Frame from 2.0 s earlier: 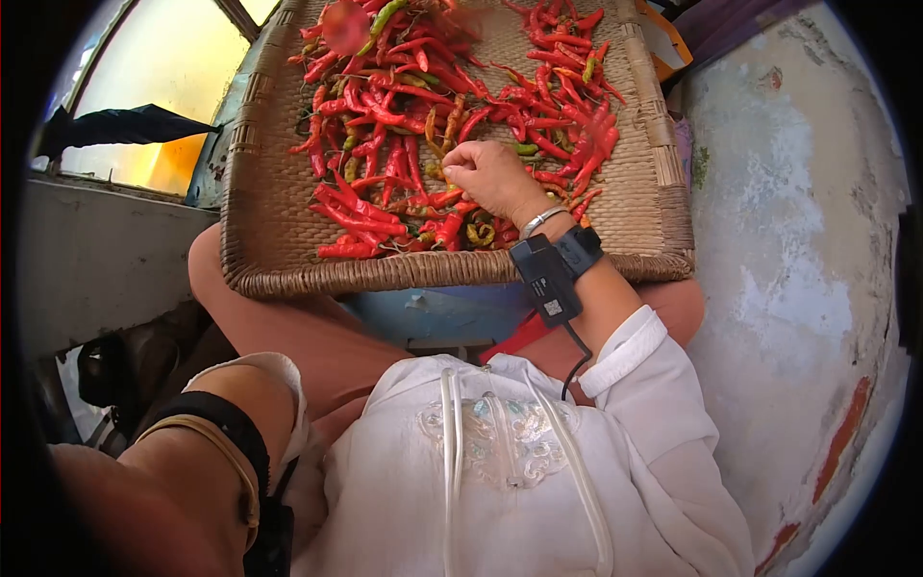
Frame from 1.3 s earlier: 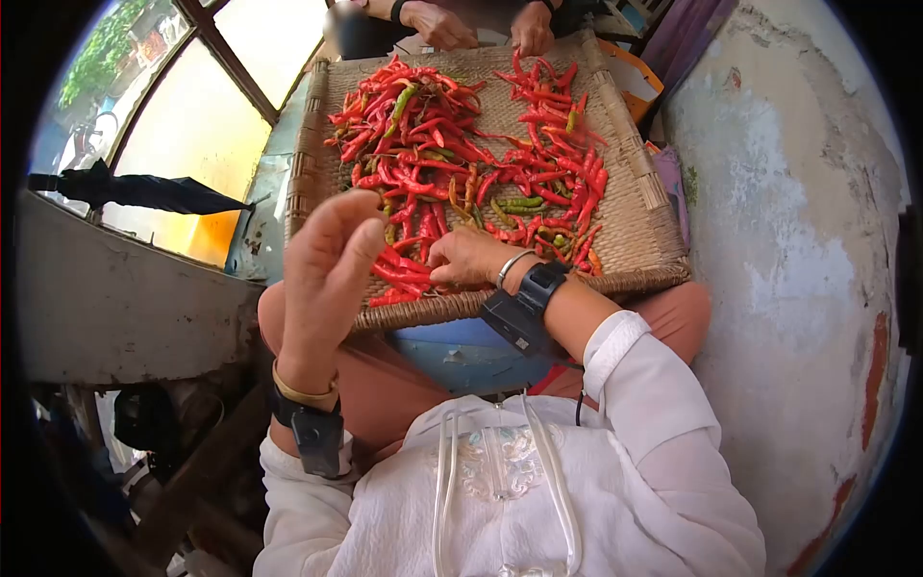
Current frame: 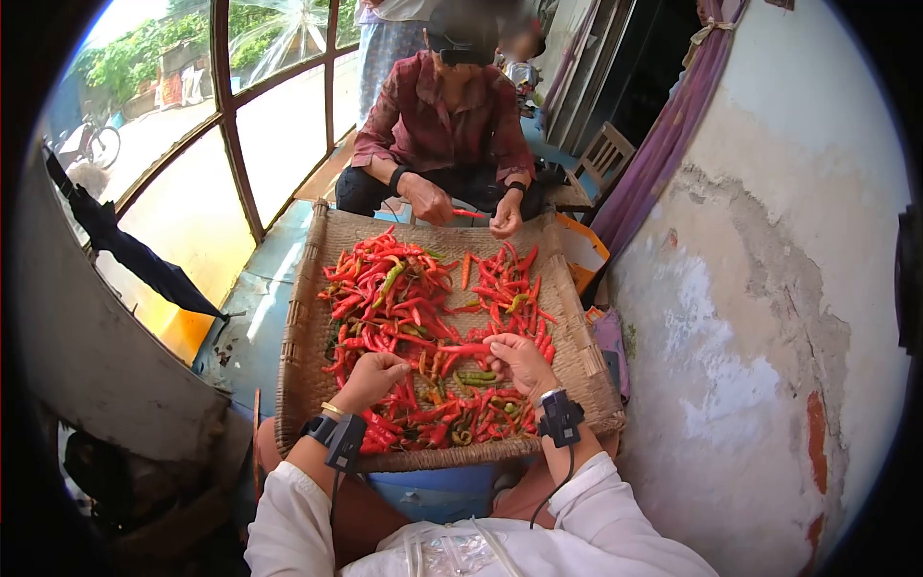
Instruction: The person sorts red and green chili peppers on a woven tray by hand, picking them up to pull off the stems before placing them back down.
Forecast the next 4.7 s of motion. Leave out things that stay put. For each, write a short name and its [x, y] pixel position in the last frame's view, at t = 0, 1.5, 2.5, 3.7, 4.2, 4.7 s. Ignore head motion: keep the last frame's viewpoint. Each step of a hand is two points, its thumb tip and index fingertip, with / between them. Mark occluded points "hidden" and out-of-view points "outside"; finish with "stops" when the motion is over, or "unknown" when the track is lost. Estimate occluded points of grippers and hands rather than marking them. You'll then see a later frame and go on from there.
left hand: [404, 364]/[406, 373] [406, 362]/[405, 362] [428, 383]/[427, 378] [384, 363]/[376, 337] [373, 367]/[375, 351] [410, 370]/[406, 361]
right hand: [493, 345]/[485, 341] [417, 384]/[422, 394] [415, 383]/[412, 360] [440, 373]/[437, 370] [435, 383]/[434, 378] [432, 381]/[427, 365]

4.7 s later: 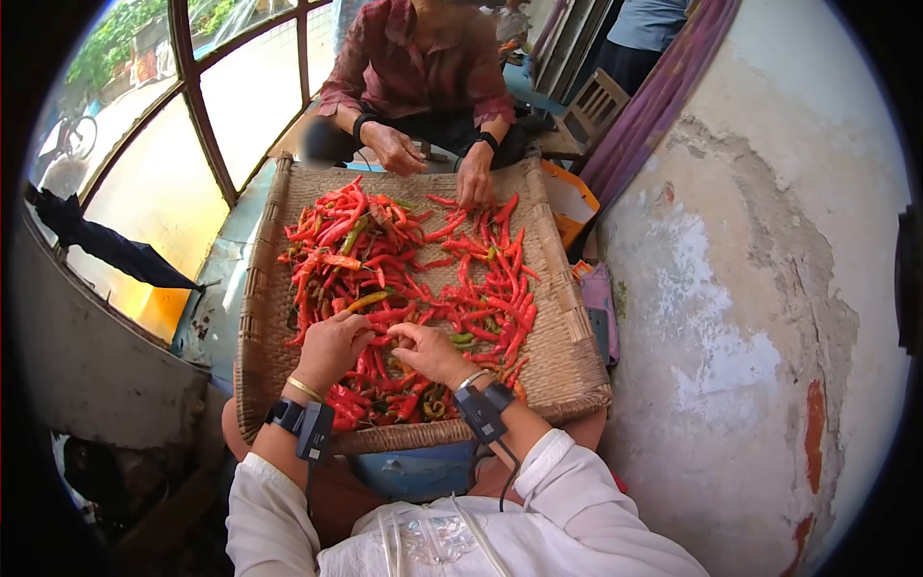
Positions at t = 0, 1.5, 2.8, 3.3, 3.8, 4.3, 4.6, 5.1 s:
red chili pepper: [381, 339] [423, 312] hidden hidden hidden hidden hidden hidden
plump red chili pepper: hidden hidden [386, 333] [409, 331] [479, 284] hidden hidden hidden
left hand: [371, 340]/[367, 329] [362, 340]/[359, 332] [382, 355]/[375, 337] [390, 357]/[388, 340] [370, 344]/[365, 340] [373, 387]/[366, 378] [363, 385]/[362, 378] [377, 365]/[374, 360]
right hand: [397, 350]/[392, 331] [437, 300]/[433, 307] [387, 350]/[386, 346] [399, 336]/[402, 342] [508, 280]/[499, 284] [443, 307]/[438, 302] [383, 384]/[378, 364] [391, 355]/[398, 369]

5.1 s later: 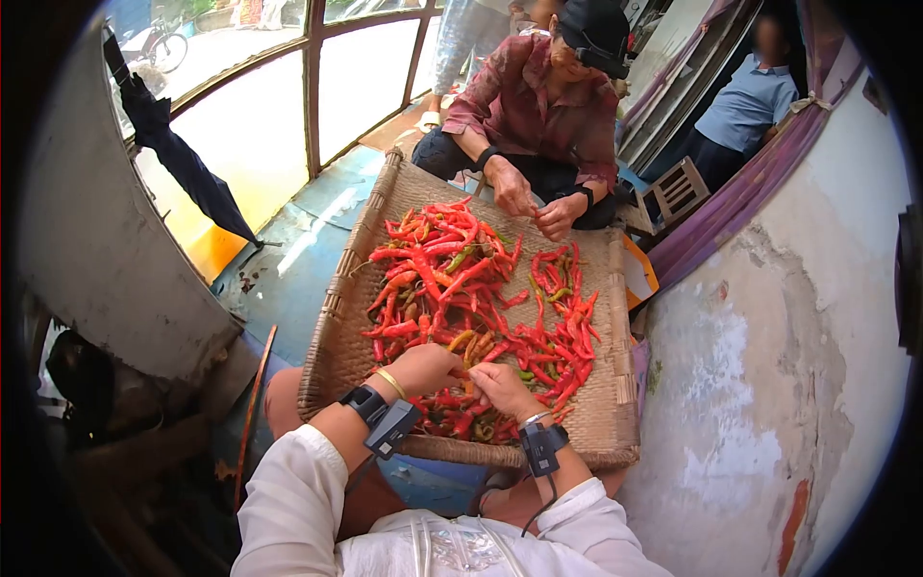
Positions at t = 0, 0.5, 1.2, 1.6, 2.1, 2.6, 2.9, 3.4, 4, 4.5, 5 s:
small red chili pepper: [463, 374] [569, 337] hidden hidden hidden hidden hidden hidden hidden hidden hidden
long red chili pepper: hidden hidden hidden hidden hidden [470, 354] [521, 346] hidden hidden hidden hidden
left hand: [457, 379]/[453, 374] [443, 370]/[440, 366] [427, 344]/[427, 337] [430, 355]/[428, 355] [451, 351]/[439, 353] [470, 365]/[472, 346] [447, 356]/[443, 350] [416, 330]/[412, 299] [431, 342]/[423, 333] [462, 374]/[458, 363] [462, 371]/[459, 358]
right hand: [471, 374]/[472, 388] [577, 342]/[564, 345] [438, 386]/[439, 376] [441, 393]/[439, 377] [444, 364]/[450, 346] [489, 342]/[475, 346] [553, 337]/[537, 340] [492, 365]/[485, 362] [495, 366]/[489, 363] [475, 381]/[473, 363] [498, 365]/[491, 363]

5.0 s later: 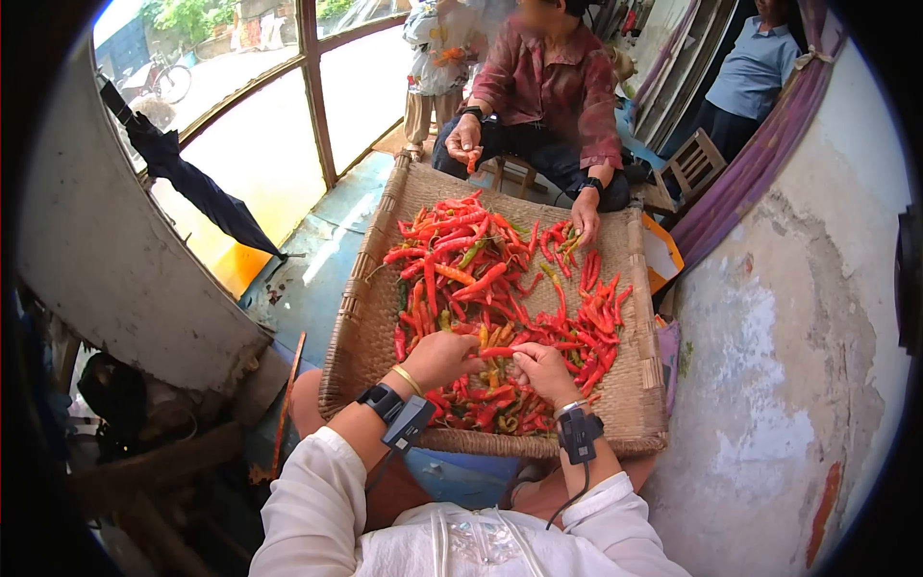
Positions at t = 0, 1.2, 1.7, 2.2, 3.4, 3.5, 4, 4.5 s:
red chili pepper: hidden hidden hidden hidden hidden hidden [491, 365] [561, 311]
left hand: [478, 363]/[475, 351] [431, 401]/[427, 391] [472, 374]/[471, 363] [466, 363]/[461, 353] [431, 400]/[433, 396] [433, 399]/[435, 396] [481, 373]/[481, 363] [456, 334]/[456, 316]
right hand: [516, 355]/[509, 354] [511, 359]/[505, 356] [497, 365]/[493, 358] [517, 357]/[510, 358] [495, 378]/[494, 369] [496, 377]/[493, 367] [487, 374]/[483, 369] [588, 319]/[581, 321]

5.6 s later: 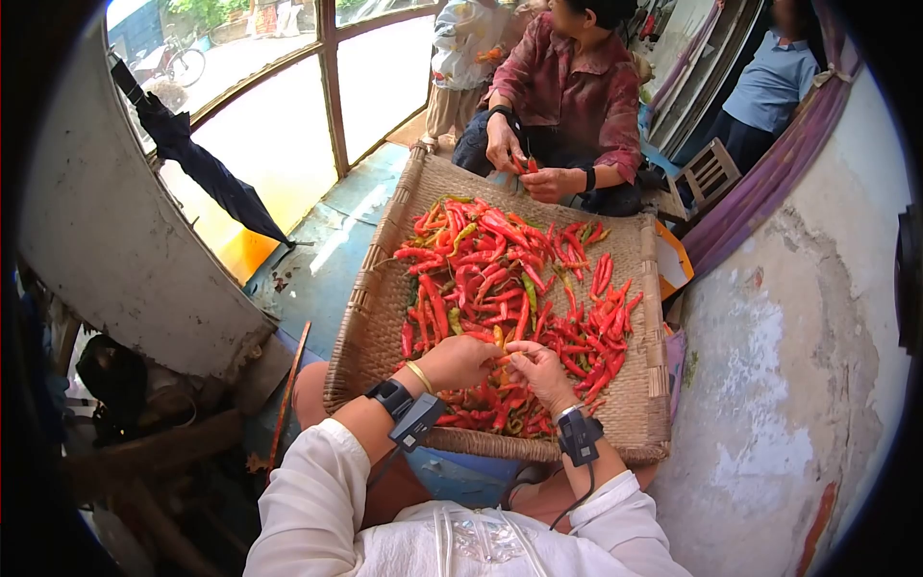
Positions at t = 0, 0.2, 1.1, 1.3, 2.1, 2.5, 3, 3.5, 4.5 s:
orange-red chili pepper: [503, 358] [508, 356] [573, 304] stops
left hand: [486, 371]/[498, 356] [491, 363]/[497, 348] [505, 362]/[512, 327] [502, 358]/[504, 331] [449, 403]/[450, 391] [442, 410]/[449, 400] [496, 380]/[487, 370] [495, 374]/[488, 369] [463, 413]/[459, 407]
right hand: [511, 356]/[506, 348] [519, 350]/[511, 349] [496, 372]/[491, 353] [510, 357]/[507, 347] [547, 340]/[540, 335] [533, 346]/[526, 343] [506, 365]/[497, 359] [504, 368]/[504, 363] [521, 354]/[514, 350]

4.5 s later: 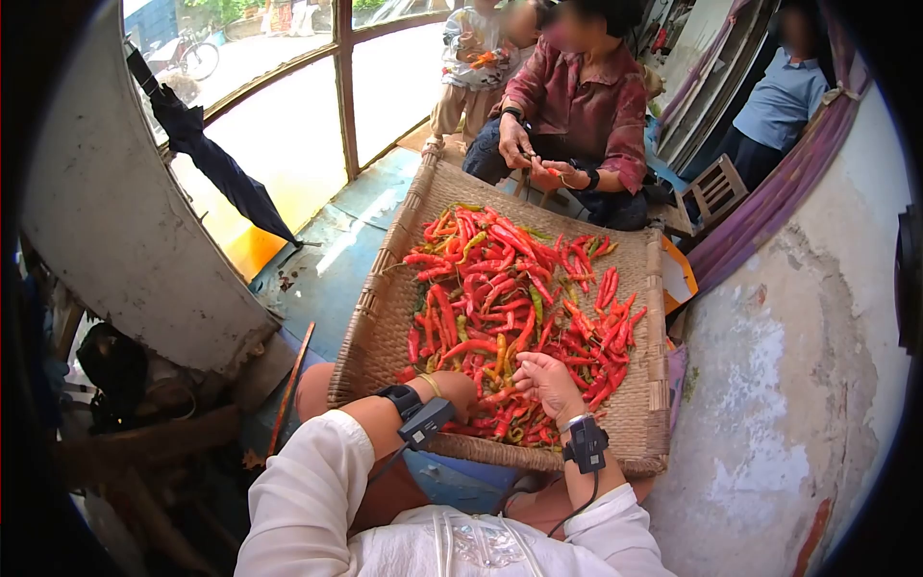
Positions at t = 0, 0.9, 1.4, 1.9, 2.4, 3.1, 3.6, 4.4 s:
thin orange chili pepper: hidden [535, 347] [588, 334] [588, 334] [588, 334] [588, 334] hidden hidden
left hand: [465, 420]/[462, 414] [488, 335]/[480, 328] [466, 362]/[463, 350] [466, 363]/[457, 353] [503, 373]/[497, 371] [499, 350]/[497, 356] [461, 326]/[457, 308] [467, 349]/[466, 343]
right hand: [525, 363]/[519, 360] [538, 358]/[530, 359] [567, 345]/[561, 341] [532, 360]/[525, 357] [511, 375]/[509, 353] [533, 360]/[524, 356] [575, 347]/[562, 345] [527, 363]/[520, 358]

